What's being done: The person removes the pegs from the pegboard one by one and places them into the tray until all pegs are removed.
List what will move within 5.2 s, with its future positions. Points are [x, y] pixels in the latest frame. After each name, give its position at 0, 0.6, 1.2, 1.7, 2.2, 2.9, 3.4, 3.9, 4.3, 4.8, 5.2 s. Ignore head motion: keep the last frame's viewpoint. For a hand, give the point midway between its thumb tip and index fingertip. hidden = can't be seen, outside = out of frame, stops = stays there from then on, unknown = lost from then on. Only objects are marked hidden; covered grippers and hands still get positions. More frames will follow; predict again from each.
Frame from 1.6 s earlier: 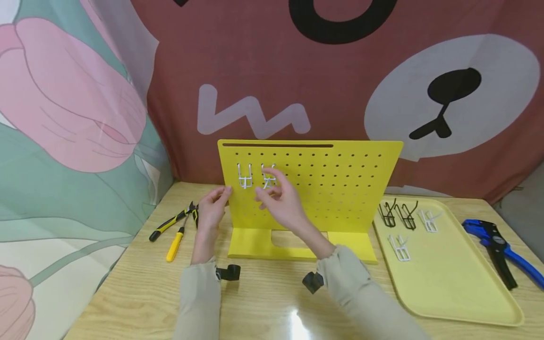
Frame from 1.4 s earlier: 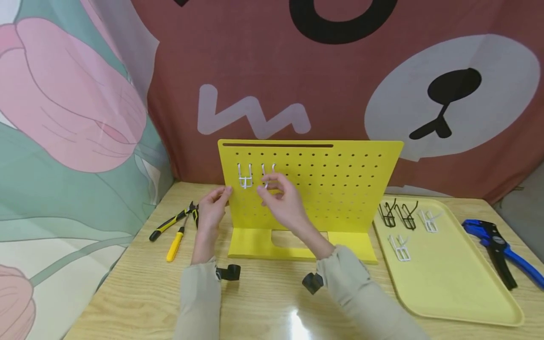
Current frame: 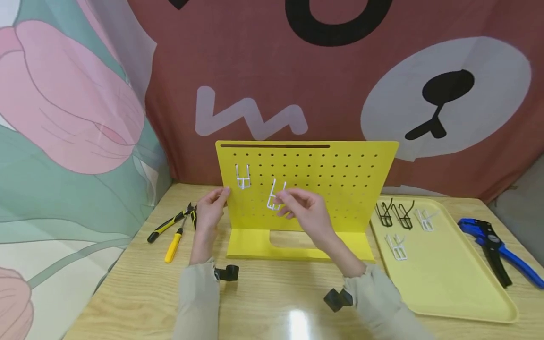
white wire peg hook: [275, 196] [304, 211] [354, 218] [401, 213] [420, 230] [415, 245] stops
right hand: [280, 197] [315, 202] [367, 211] [415, 203] [431, 222] [426, 235] [415, 219] [340, 215] [293, 200] [256, 190] [242, 186]

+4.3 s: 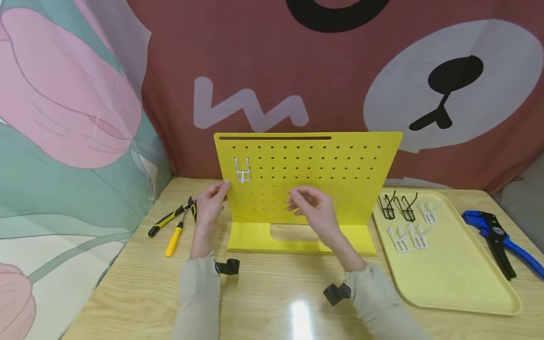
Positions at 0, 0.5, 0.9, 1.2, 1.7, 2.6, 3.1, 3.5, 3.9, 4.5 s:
white wire peg hook: [243, 170] [243, 170] [243, 170] [243, 171] [241, 171] [246, 199] [287, 209] [329, 209] [385, 205] [437, 219]
right hand: [293, 194] [256, 184] [241, 180] [239, 180] [236, 181] [253, 189] [296, 199] [343, 200] [401, 195] [451, 207]

